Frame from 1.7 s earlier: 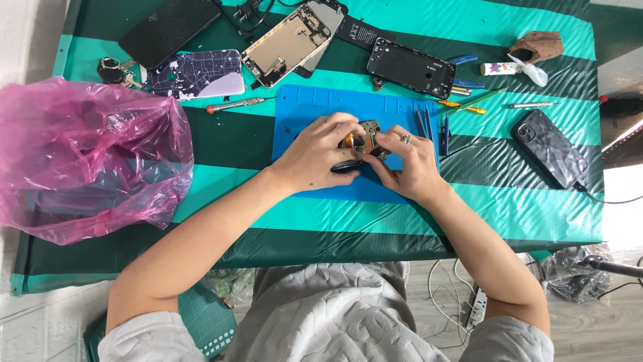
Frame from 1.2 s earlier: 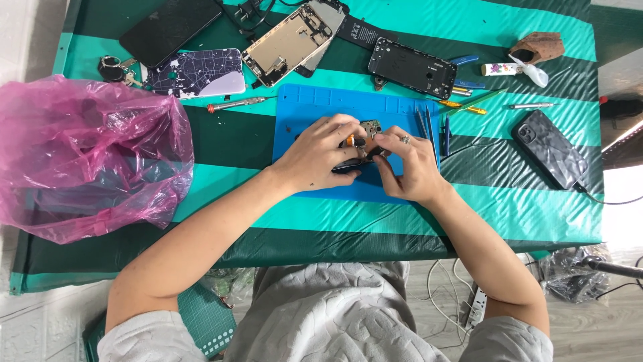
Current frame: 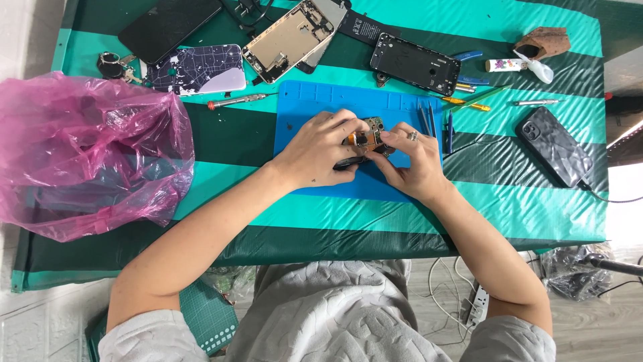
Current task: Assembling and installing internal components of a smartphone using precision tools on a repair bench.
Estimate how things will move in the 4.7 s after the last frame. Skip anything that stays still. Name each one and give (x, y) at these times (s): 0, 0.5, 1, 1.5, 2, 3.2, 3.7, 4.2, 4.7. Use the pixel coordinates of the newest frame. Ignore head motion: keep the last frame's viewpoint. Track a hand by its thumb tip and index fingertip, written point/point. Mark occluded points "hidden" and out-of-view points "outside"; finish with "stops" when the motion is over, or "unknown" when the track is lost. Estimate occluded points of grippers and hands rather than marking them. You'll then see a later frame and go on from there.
black precision screwdriver: (380, 146) (382, 146) (422, 116) (379, 110) (373, 112) (396, 111) (410, 110) (406, 115) (402, 118)
left hand: (356, 163)/(355, 156) (354, 163)/(354, 157) (350, 150)/(355, 144) (318, 107)/(326, 100) (319, 107)/(325, 100) (336, 106)/(346, 98) (349, 123)/(350, 95) (349, 120)/(341, 84) (350, 121)/(342, 84)
right hand: (371, 151)/(382, 134) (367, 149)/(380, 132) (416, 116)/(443, 85) (382, 121)/(389, 109) (381, 119)/(382, 109) (408, 111)/(406, 103) (434, 108)/(435, 100) (425, 113)/(428, 105) (420, 117)/(423, 112)

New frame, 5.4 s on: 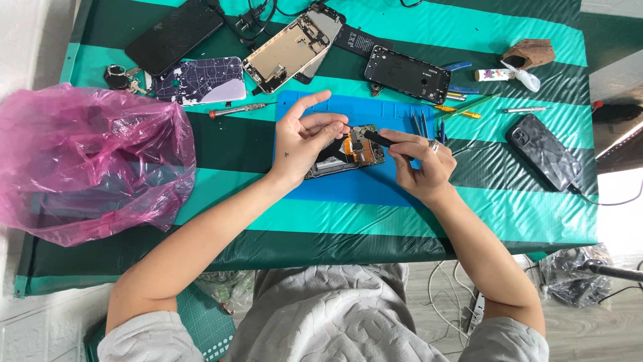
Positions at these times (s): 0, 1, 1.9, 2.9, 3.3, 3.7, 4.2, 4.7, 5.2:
black precision screwdriver: (382, 140) (386, 140) (389, 148) (412, 133) (381, 137) (374, 139) stops
left hand: (342, 125)/(331, 92) (341, 125)/(332, 93) (346, 133)/(338, 100) (340, 131)/(347, 130) (342, 148)/(349, 150) (340, 148)/(346, 152) stops
right hand: (391, 148)/(394, 151) (399, 149)/(402, 150) (386, 154)/(404, 152) (399, 145)/(444, 113) (375, 143)/(391, 115) (368, 145)/(377, 120) (366, 146)/(376, 119) stops

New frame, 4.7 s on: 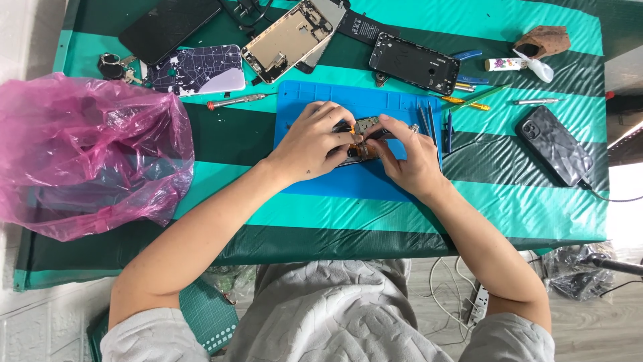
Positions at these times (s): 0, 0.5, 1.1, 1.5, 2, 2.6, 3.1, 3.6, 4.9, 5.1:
right hand: (370, 140)/(379, 114) (369, 138)/(376, 112) (373, 136)/(374, 109) (368, 135)/(366, 110) (371, 133)/(379, 110) (369, 137)/(365, 116) (366, 134)/(370, 112) (366, 136)/(364, 112) (362, 138)/(362, 115) (360, 141)/(368, 113)

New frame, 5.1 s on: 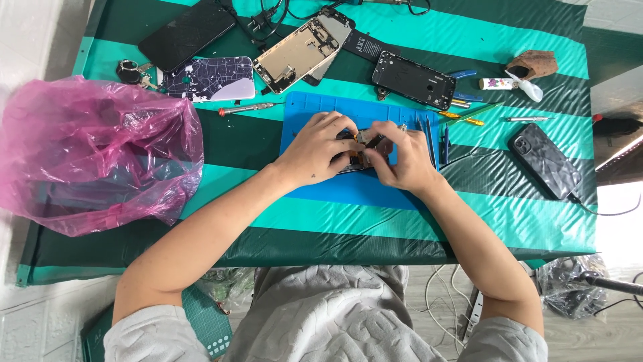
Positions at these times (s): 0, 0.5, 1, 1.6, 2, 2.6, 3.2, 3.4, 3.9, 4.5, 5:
black precision screwdriver: (375, 141) (379, 138) (375, 140) (376, 141) (376, 142) (374, 138) (379, 139) (380, 143) (416, 132) (410, 165) (410, 165)
open smartphone with exposed circuit board: (350, 154) (351, 154) (350, 154) (349, 154) (349, 154) (349, 152) (351, 153) (351, 153) (351, 153) (353, 147) (346, 109)
black phone back cover: (414, 80) (414, 80) (414, 80) (414, 80) (414, 80) (414, 80) (414, 80) (414, 80) (414, 80) (412, 78) (445, 73)
left hand: (348, 150)/(350, 154) (348, 149)/(351, 154) (347, 149)/(353, 155) (347, 148)/(350, 155) (349, 149)/(352, 155) (347, 148)/(349, 153) (348, 149)/(350, 154) (348, 149)/(349, 155) (345, 176)/(350, 125) (353, 174)/(340, 132) (351, 143)/(337, 96)
right hand: (363, 149)/(372, 122) (372, 143)/(380, 119) (367, 148)/(370, 120) (365, 146)/(372, 124) (364, 149)/(372, 125) (367, 143)/(377, 123) (369, 142)/(378, 125) (367, 143)/(377, 128) (410, 133)/(408, 100) (420, 105)/(425, 93) (482, 85)/(479, 79)

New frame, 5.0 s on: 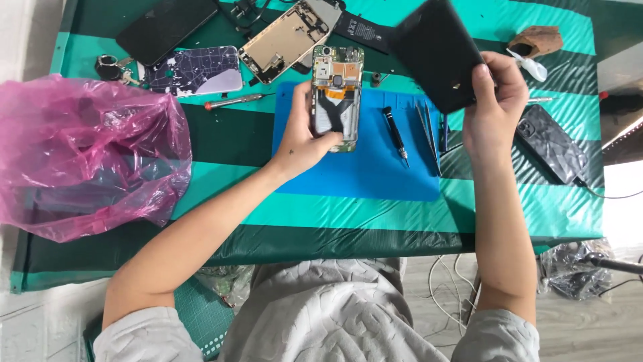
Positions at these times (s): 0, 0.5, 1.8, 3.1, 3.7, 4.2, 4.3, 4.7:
open smartphone with exposed circuit board: (337, 98) (352, 100) (364, 128) (364, 124) (370, 125) (363, 118) stops
black phone back cover: (440, 54) (414, 119) (385, 132) (388, 127) (393, 128) (385, 121) stops
left hand: (343, 134)/(326, 84) (346, 137)/(333, 78) (364, 163)/(373, 108) (361, 151)/(371, 101) (368, 161)/(377, 109) (358, 149)/(363, 97) stops
right hand: (480, 66)/(477, 59) (425, 98)/(440, 78) (411, 90)/(406, 79) (407, 104)/(418, 86) (403, 118)/(417, 92) (391, 112)/(410, 72) (404, 111)/(409, 73) (404, 111)/(411, 70)

